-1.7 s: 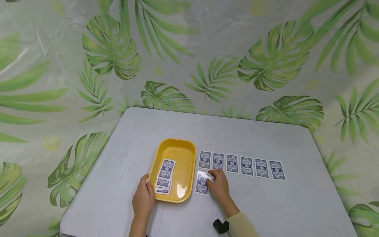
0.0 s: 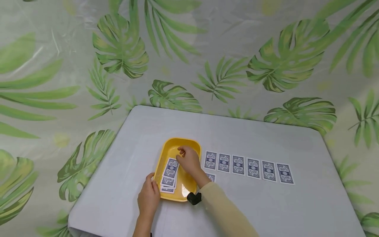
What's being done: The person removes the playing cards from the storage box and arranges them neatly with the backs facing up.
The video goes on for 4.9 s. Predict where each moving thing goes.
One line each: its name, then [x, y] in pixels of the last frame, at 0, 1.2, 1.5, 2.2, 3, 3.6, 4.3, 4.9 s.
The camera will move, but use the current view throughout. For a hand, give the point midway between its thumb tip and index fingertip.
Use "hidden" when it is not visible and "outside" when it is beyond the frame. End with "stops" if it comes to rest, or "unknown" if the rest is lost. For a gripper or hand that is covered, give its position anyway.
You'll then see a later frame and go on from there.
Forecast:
blue-backed playing card: [171, 168] [171, 168] [171, 169] [173, 166] [191, 170] [211, 173] [222, 185] [223, 184]
right hand: [180, 152] [180, 165] [180, 162] [180, 155] [197, 156] [219, 161] [232, 173] [231, 175]

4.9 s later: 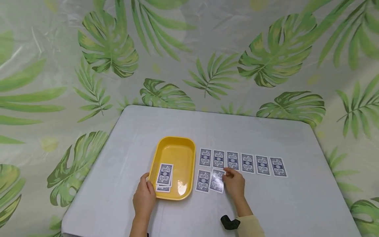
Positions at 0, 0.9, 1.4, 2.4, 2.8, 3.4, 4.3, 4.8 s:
right hand: [226, 172] [226, 173] [225, 171] [198, 155] [182, 152] [174, 154] [174, 165] [174, 168]

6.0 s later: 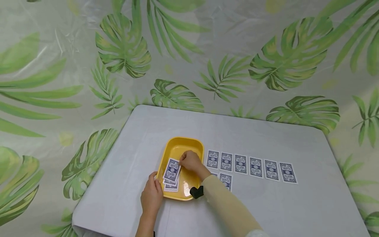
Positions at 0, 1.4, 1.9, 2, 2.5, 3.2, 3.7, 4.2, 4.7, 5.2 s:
blue-backed playing card: [172, 170] [210, 166] [221, 169] [222, 170] [233, 176] [242, 185] stops
right hand: [182, 162] [218, 152] [230, 157] [232, 158] [243, 164] [252, 174] [250, 177] [249, 178] [241, 171] [227, 164]

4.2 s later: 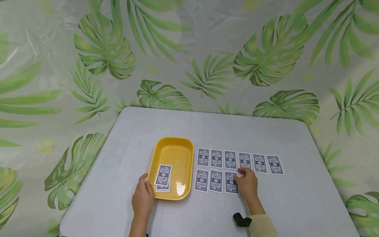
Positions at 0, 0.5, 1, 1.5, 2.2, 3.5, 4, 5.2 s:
blue-backed playing card: [163, 175] [163, 175] [163, 175] [163, 175] [163, 175] [162, 175] [162, 179] [164, 167]
right hand: [238, 173] [230, 166] [216, 161] [196, 153] [176, 153] [169, 169] [171, 171] [172, 156]

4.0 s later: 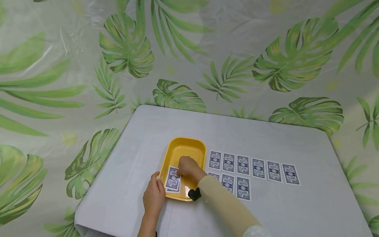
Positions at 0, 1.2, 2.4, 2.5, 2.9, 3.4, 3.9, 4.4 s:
blue-backed playing card: [173, 178] [176, 167] [195, 167] [197, 167] [204, 170] [216, 173] [228, 179] [241, 182]
right hand: [182, 172] [184, 157] [202, 153] [204, 154] [212, 157] [222, 160] [235, 166] [249, 169]

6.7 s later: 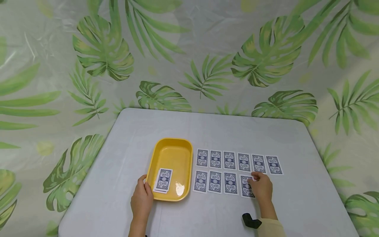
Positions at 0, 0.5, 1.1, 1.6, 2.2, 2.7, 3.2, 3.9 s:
right hand: [252, 177] [245, 170] [222, 162] [207, 157] [185, 156] [174, 156] [171, 162] [170, 173]

